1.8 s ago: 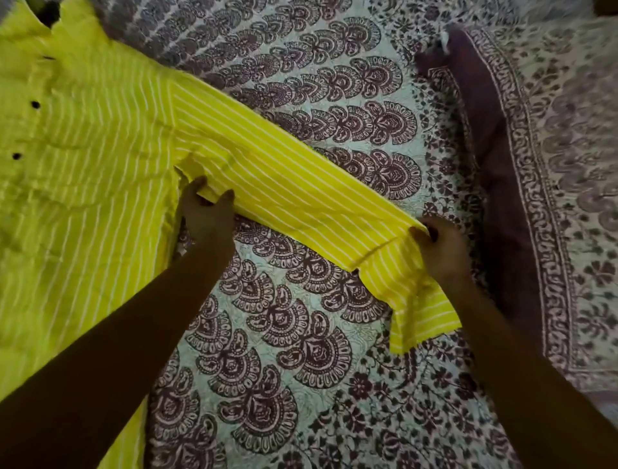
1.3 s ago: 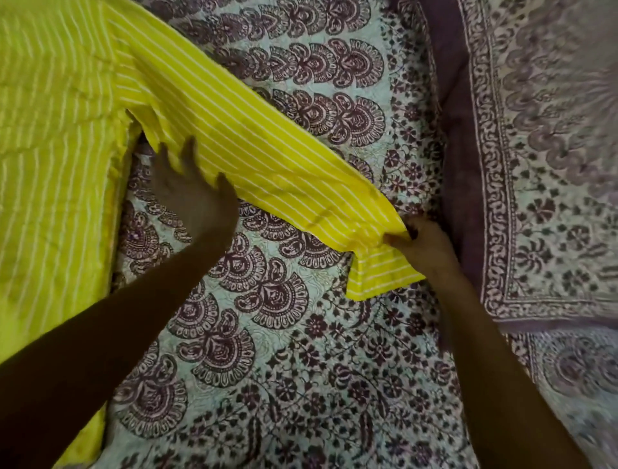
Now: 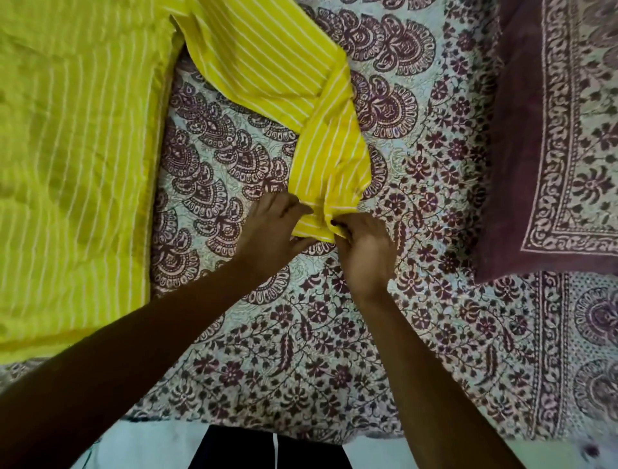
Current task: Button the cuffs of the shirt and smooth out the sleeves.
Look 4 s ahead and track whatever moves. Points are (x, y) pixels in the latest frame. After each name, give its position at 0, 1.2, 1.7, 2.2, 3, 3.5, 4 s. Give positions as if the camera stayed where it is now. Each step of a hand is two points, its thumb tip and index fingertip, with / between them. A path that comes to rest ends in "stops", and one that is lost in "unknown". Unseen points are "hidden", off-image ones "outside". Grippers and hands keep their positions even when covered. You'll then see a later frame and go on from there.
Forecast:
yellow striped shirt: (77, 135) (50, 138) (43, 139) stops
left hand: (316, 238)/(306, 213) (282, 176)/(260, 161) (273, 176)/(247, 160) (276, 175)/(257, 158) (283, 181)/(284, 182) (284, 175)/(291, 171) (283, 185)/(290, 189)
right hand: (336, 230)/(335, 214) (290, 183)/(290, 181) (288, 180)/(286, 177) (284, 184)/(285, 184) (299, 185)/(296, 181) (292, 179)/(300, 165) (300, 182)/(302, 184)

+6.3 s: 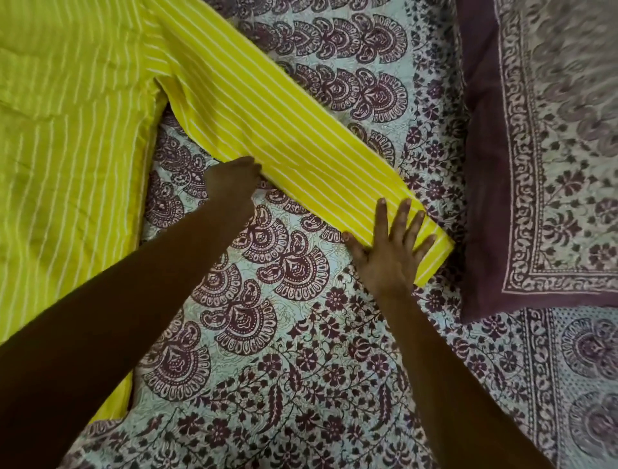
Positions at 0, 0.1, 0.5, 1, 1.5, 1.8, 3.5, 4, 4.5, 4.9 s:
yellow striped shirt: (77, 155) (77, 154) (52, 158) outside outside outside (10, 142) (10, 141) outside outside
right hand: (347, 236)/(386, 201) (347, 227)/(388, 194) (342, 219)/(379, 182) (159, 181)/(196, 86) unknown

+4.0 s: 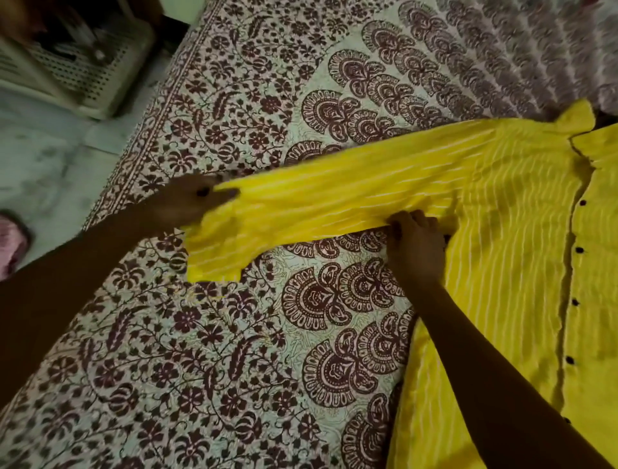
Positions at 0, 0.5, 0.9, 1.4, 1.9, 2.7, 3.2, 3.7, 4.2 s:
yellow striped shirt: (541, 300) (516, 278) (500, 274) (492, 283) (483, 289) (499, 313) (512, 325) (519, 328) (519, 328)
left hand: (244, 211)/(226, 195) (199, 215)/(178, 196) (177, 245)/(158, 229) (195, 323)/(189, 316) (178, 279)/(186, 264) (240, 295)/(255, 287) (270, 287)/(279, 281) (283, 288)/(280, 252) (295, 278)/(311, 263)
right hand: (392, 226)/(393, 225) (270, 257)/(271, 225) (244, 217)/(249, 207) (272, 297)/(259, 288) (227, 304)/(221, 290) (294, 281)/(296, 283) (288, 281)/(305, 273) (291, 291)/(316, 282) (305, 286)/(308, 266)

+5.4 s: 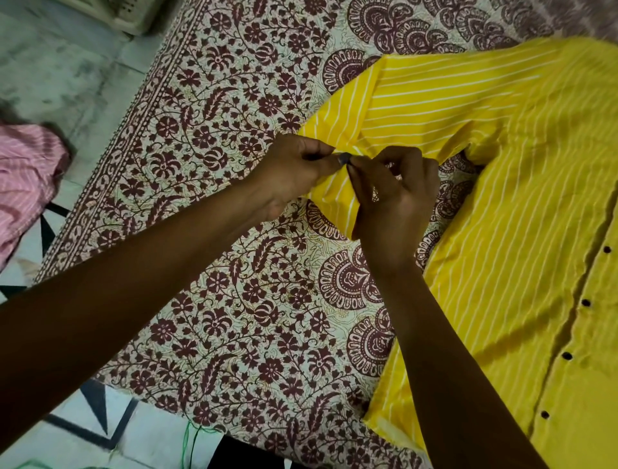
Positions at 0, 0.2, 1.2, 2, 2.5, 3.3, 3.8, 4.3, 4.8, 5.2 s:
yellow striped shirt: (541, 271) (542, 274) (540, 274) (542, 275) (539, 277) (566, 254) (579, 245) stops
left hand: (346, 160)/(345, 164) (350, 154)/(350, 165) (356, 137)/(351, 155) (370, 150)/(354, 107) (380, 148)/(374, 123) (378, 141)/(381, 137) (363, 141)/(373, 119) (369, 143)/(382, 117) (366, 139)/(365, 150) (312, 162)/(321, 136)
right hand: (358, 158)/(357, 156) (358, 155)/(359, 157) (381, 160)/(379, 160) (385, 151)/(381, 150) (394, 156)/(391, 155) (388, 155)/(385, 142) (375, 146)/(371, 145) (382, 140)/(430, 134) (364, 144)/(398, 143) (358, 145)/(377, 130)

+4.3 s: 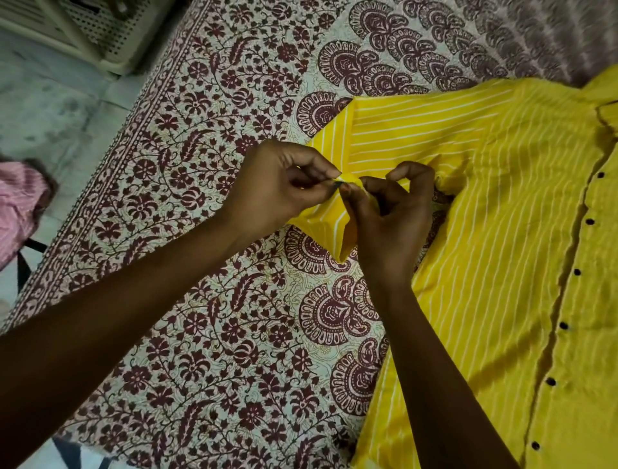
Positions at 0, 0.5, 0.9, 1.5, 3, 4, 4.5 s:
yellow striped shirt: (536, 280) (534, 284) (535, 281) (505, 258) (505, 227) (554, 244) (588, 281)
left hand: (336, 187)/(345, 164) (334, 182)/(335, 190) (282, 205)/(290, 181) (195, 157)/(172, 160) (129, 104)/(112, 100) (314, 112)/(300, 83) (363, 143)/(348, 109)
right hand: (348, 183)/(391, 178) (332, 187)/(360, 189) (325, 189)/(343, 173) (300, 214)/(308, 184) (305, 217)/(314, 183) (389, 166)/(418, 145) (414, 200)/(427, 182)

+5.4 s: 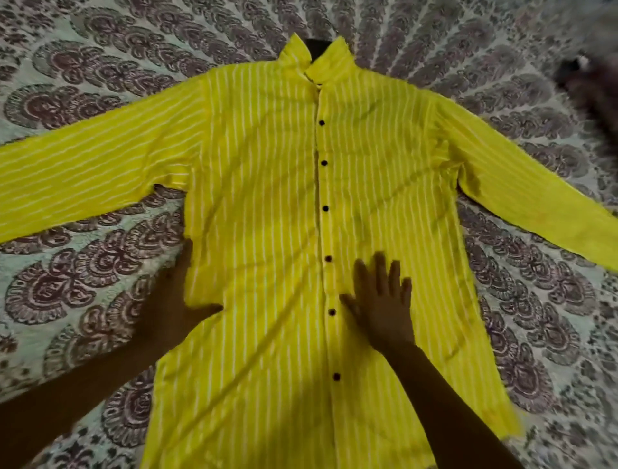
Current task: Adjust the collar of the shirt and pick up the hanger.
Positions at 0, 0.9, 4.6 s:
yellow striped shirt: (325, 242) (325, 206) (329, 225)
black hanger with metal hook: (317, 48) (317, 48) (337, 89)
left hand: (230, 301)/(184, 242) (322, 193)/(300, 172) unknown
right hand: (345, 288)/(363, 260) (333, 180)/(342, 161) (396, 83)/(396, 71)

